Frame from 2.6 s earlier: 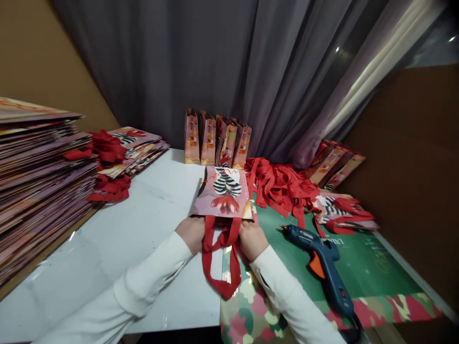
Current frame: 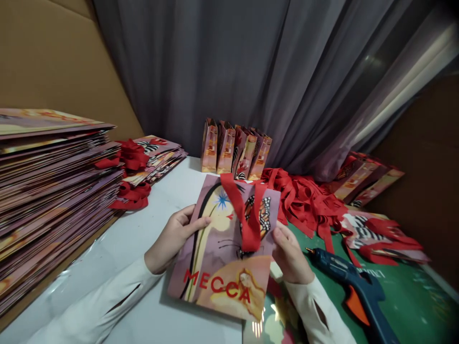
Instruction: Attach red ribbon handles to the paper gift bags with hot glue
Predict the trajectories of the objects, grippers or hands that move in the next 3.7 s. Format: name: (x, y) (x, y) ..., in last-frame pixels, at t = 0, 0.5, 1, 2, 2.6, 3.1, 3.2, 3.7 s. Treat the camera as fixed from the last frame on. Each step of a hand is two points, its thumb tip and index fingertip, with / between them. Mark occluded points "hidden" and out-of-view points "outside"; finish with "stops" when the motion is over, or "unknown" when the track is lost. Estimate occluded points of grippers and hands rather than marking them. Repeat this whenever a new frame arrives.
pink printed paper gift bag: (225, 248) (222, 234) (223, 230) (235, 225) (198, 221) (192, 213) (195, 214) (189, 207)
left hand: (213, 217)/(214, 210) (205, 212)/(204, 205) (211, 222)/(214, 216) (214, 226)/(219, 220) (177, 209)/(172, 206) (164, 206)/(161, 201) (166, 212)/(164, 202) (160, 202)/(158, 199)
right hand: (272, 226)/(264, 225) (277, 218)/(274, 235) (258, 230)/(259, 225) (286, 219)/(280, 213) (300, 227)/(291, 218) (291, 226)/(291, 218) (297, 223)/(297, 217) (292, 227)/(284, 218)

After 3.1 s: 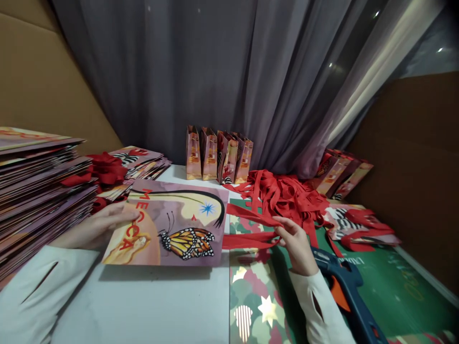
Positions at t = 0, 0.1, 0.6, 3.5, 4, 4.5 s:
pink printed paper gift bag: (172, 225) (176, 225) (169, 218) (136, 216) (147, 221) (168, 223)
right hand: (273, 226)/(274, 219) (278, 223)/(279, 217) (273, 227)/(267, 219) (261, 240)/(252, 249) (276, 235)/(269, 230) (286, 225)/(280, 214)

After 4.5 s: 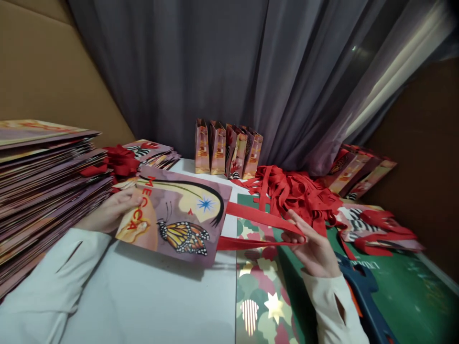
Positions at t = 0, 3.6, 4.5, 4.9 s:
pink printed paper gift bag: (176, 215) outside outside outside
left hand: (147, 205)/(139, 203) outside outside unknown
right hand: (295, 223)/(289, 212) (47, 190)/(65, 171) (90, 173)/(86, 167) (119, 174)/(115, 170)

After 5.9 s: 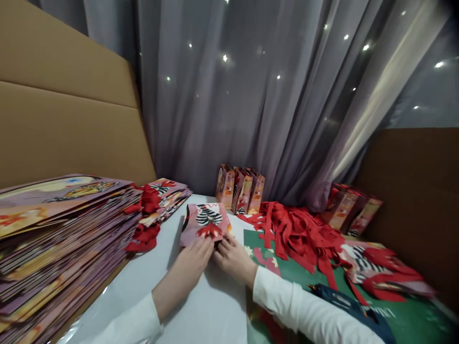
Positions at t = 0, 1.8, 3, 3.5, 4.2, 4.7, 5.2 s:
pink printed paper gift bag: (206, 224) (206, 220) (212, 222) (213, 221) (216, 222) (208, 222) (208, 224)
left hand: (198, 258)/(214, 244) (212, 246)/(208, 251) (207, 252)/(207, 257) (213, 251)/(217, 240) (216, 252)/(219, 239) (213, 251)/(214, 244) (215, 254)/(216, 242)
right hand: (214, 254)/(213, 252) (212, 260)/(215, 266) (217, 259)/(213, 263) (220, 254)/(217, 264) (221, 253)/(223, 263) stops

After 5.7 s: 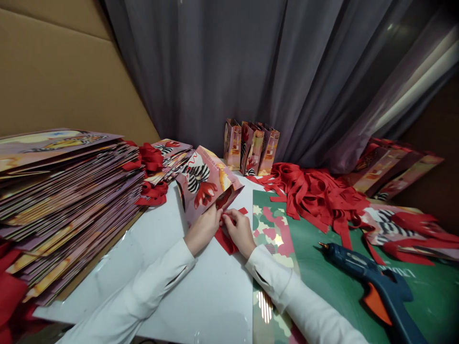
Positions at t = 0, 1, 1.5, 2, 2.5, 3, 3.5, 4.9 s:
pink printed paper gift bag: (208, 183) (199, 171) (201, 180) (202, 190) (202, 188) (206, 188) (207, 188) (212, 188)
red ribbon handle: (226, 240) (251, 248) (257, 243) (236, 263) (239, 258) (238, 257) (238, 258) (238, 273)
left hand: (220, 208)/(218, 199) (210, 194)/(208, 183) unknown
right hand: (225, 215)/(221, 218) (285, 289)/(296, 322) (324, 232)/(321, 236) (225, 212)/(228, 220) (224, 217)/(230, 229) (227, 213)/(228, 225) (227, 214)/(228, 222) (230, 211)/(233, 212)

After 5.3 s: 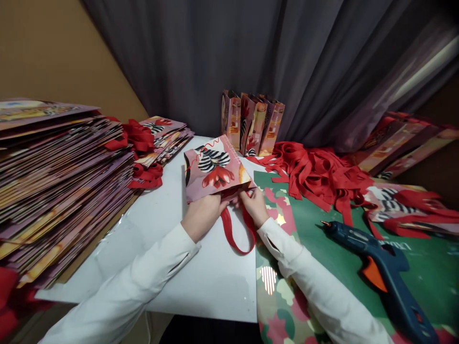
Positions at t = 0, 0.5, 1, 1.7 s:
pink printed paper gift bag: (216, 169) (228, 173) (231, 175) (232, 172)
red ribbon handle: (241, 252) (242, 267) stops
left hand: (227, 199)/(221, 187) (233, 209)/(230, 206) (228, 225)/(242, 217) (213, 224)/(233, 213)
right hand: (240, 189)/(242, 187) (255, 186)/(244, 173) (254, 175)/(245, 171) (252, 176)/(248, 171)

